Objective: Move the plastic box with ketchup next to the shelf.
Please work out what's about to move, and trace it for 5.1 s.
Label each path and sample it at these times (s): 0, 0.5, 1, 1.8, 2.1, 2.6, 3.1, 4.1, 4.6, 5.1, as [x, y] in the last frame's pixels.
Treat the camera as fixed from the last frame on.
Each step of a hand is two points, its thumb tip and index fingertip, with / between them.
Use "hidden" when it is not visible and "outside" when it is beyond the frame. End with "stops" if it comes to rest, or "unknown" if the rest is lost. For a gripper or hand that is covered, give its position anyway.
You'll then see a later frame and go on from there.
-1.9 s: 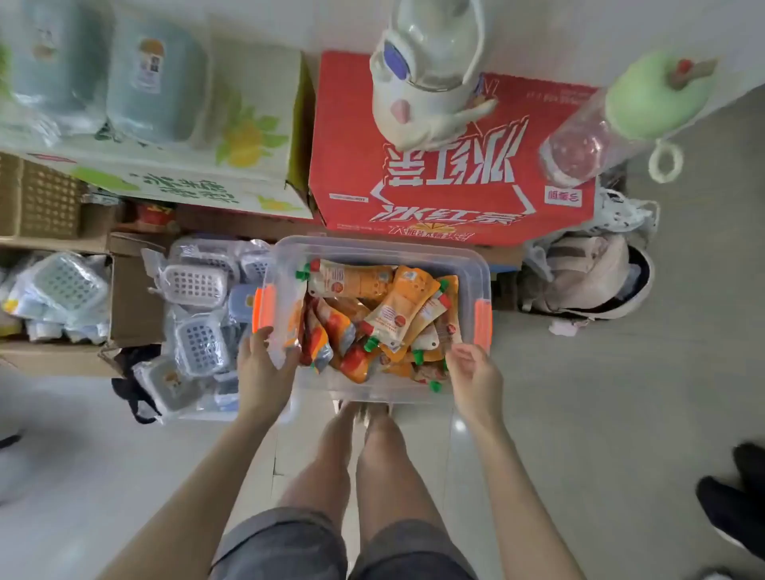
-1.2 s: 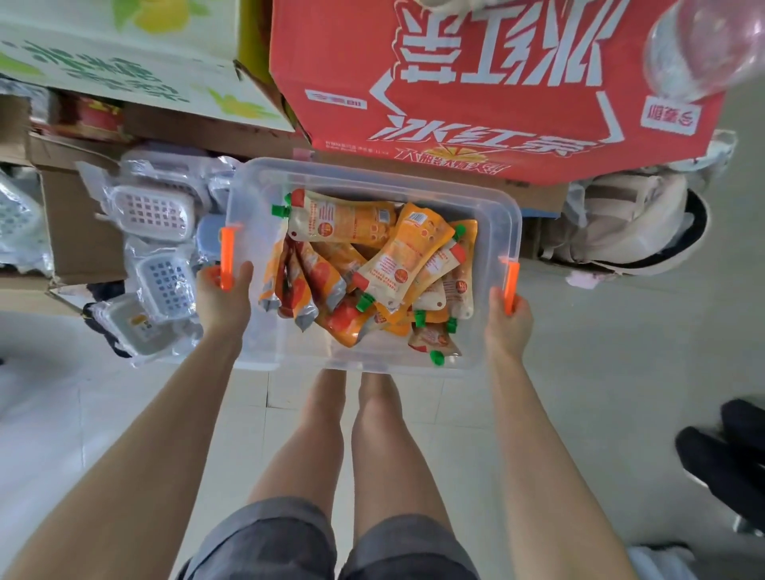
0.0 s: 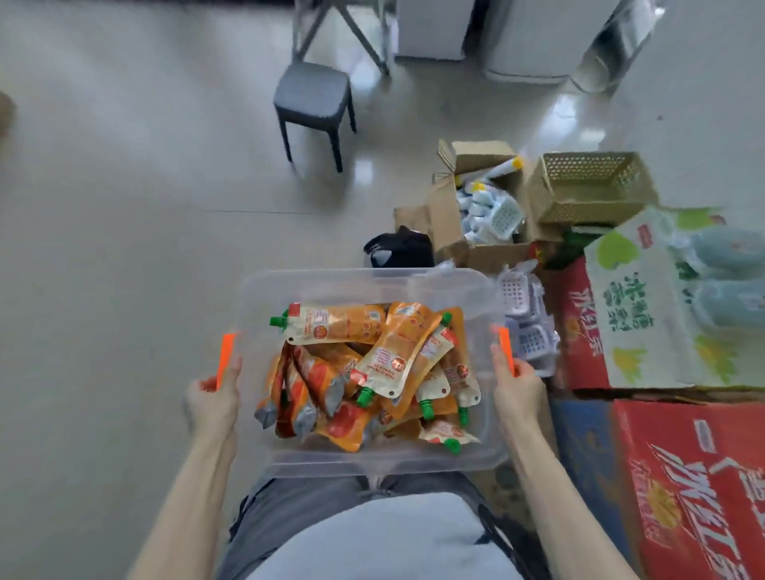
clear plastic box with orange latches: [368, 371] [128, 300] outside outside outside outside outside outside outside outside
ketchup pouch with green cap: [335, 323] [51, 276] outside outside outside outside outside outside outside outside
ketchup pouch with green cap: [394, 348] [125, 260] outside outside outside outside outside outside outside outside
ketchup pouch with green cap: [299, 397] [77, 363] outside outside outside outside outside outside outside outside
ketchup pouch with green cap: [320, 379] [87, 332] outside outside outside outside outside outside outside outside
ketchup pouch with green cap: [424, 362] [166, 259] outside outside outside outside outside outside outside outside
left hand: [235, 352]/[229, 376] outside outside outside outside outside outside outside outside outside
right hand: [495, 343]/[494, 370] [212, 199]/[236, 227] outside outside outside outside outside outside outside outside

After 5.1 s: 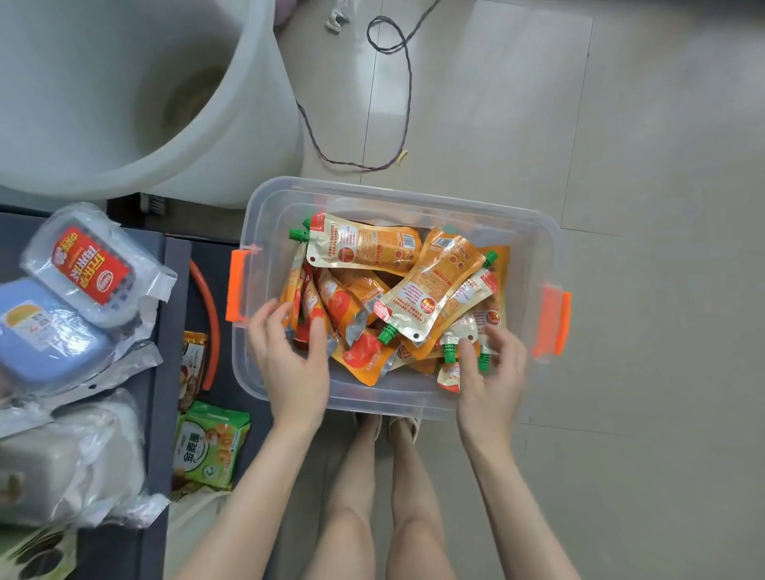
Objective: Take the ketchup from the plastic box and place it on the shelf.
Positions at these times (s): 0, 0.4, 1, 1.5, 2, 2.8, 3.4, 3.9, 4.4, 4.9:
ketchup pouch with green cap: [362, 245] [361, 245] [329, 320] outside hidden hidden hidden hidden hidden hidden
ketchup pouch with green cap: [430, 285] [424, 281] [436, 349] outside hidden hidden hidden hidden hidden hidden
left hand: [317, 314]/[293, 299] [346, 244]/[332, 248] [293, 302]/[284, 291] outside unknown
right hand: [462, 338]/[481, 324] [410, 283]/[431, 296] [455, 360]/[456, 353] outside unknown

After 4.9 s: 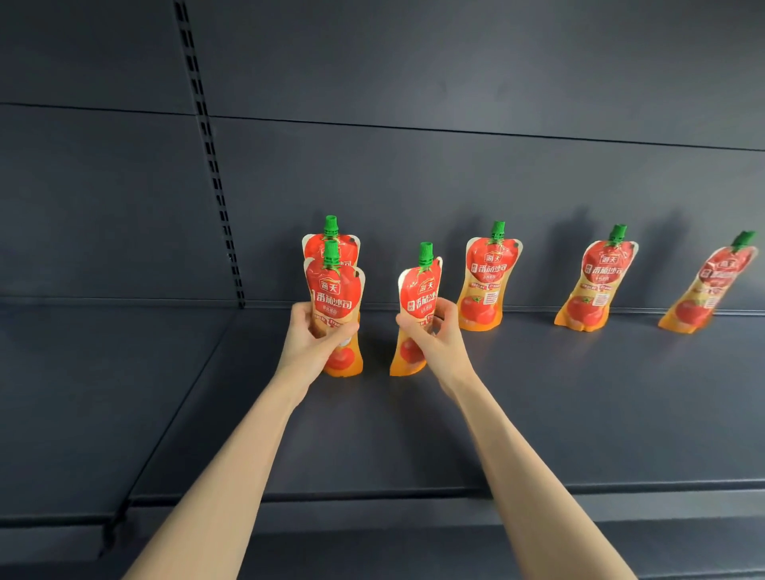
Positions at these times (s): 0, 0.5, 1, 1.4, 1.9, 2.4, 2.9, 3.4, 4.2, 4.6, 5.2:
ketchup pouch with green cap: [336, 317] [336, 311] [335, 301] [334, 299] [333, 299] [332, 298] [326, 284] stops
ketchup pouch with green cap: [417, 317] [409, 300] [409, 287] [409, 285] [410, 284] [409, 283] [406, 275] stops
left hand: [357, 323]/[329, 305] [351, 337]/[335, 309] [349, 324]/[332, 300] [346, 322]/[326, 301] [344, 321]/[324, 301] [339, 328]/[315, 309] [441, 361]/[437, 337] outside outside outside outside
right hand: [399, 316]/[422, 299] [396, 320]/[417, 300] [399, 306]/[420, 289] [399, 307]/[421, 291] [398, 305]/[421, 292] [404, 309]/[436, 292] [521, 368]/[523, 356] outside outside outside outside

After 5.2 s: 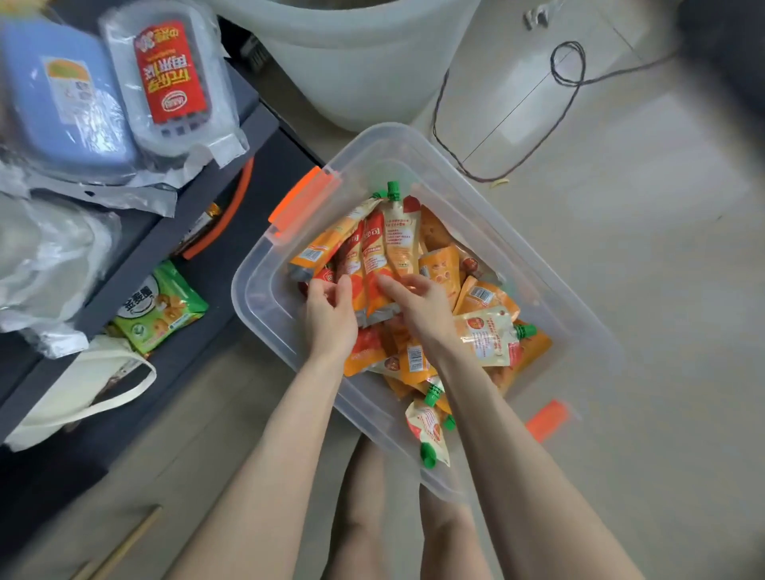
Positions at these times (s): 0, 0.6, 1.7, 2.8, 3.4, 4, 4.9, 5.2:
ketchup pouch with green cap: [350, 268] [370, 325] hidden hidden hidden hidden hidden hidden
ketchup pouch with green cap: [377, 265] [418, 331] hidden hidden hidden hidden hidden hidden
left hand: [342, 273]/[343, 290] [396, 337]/[376, 326] unknown
right hand: [377, 271]/[380, 282] [429, 373]/[417, 364] unknown

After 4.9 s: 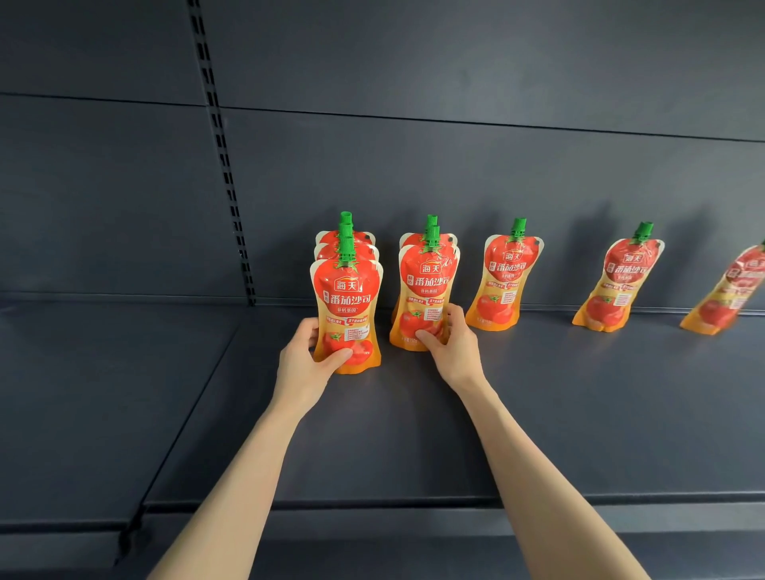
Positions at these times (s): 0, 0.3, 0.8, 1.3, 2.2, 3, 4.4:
ketchup pouch with green cap: [348, 315] [348, 314] [347, 315] [333, 296] stops
ketchup pouch with green cap: [424, 297] [424, 297] [424, 297] [419, 278] stops
left hand: [354, 345]/[334, 322] [355, 346]/[335, 324] [344, 345]/[319, 320] [520, 424]/[520, 400] outside outside outside
right hand: [418, 327]/[438, 305] [419, 328]/[438, 307] [421, 329]/[445, 309] [625, 431]/[625, 414] outside outside outside

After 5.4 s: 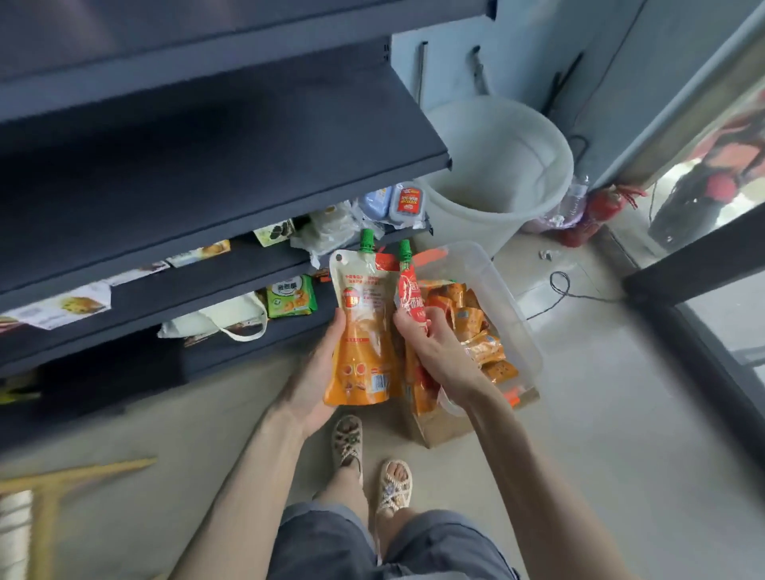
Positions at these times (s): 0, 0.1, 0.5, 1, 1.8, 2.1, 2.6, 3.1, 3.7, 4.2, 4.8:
ketchup pouch with green cap: [363, 326] [323, 324] outside outside outside outside outside outside outside outside outside
ketchup pouch with green cap: [415, 335] [384, 328] [113, 287] outside outside outside outside outside outside outside outside
left hand: [346, 307]/[384, 312] [303, 305]/[348, 305] outside/[50, 290] outside outside outside outside outside outside outside outside
right hand: [393, 313]/[403, 307] [363, 298]/[372, 298] [63, 274]/[107, 266] outside outside outside outside outside outside outside outside

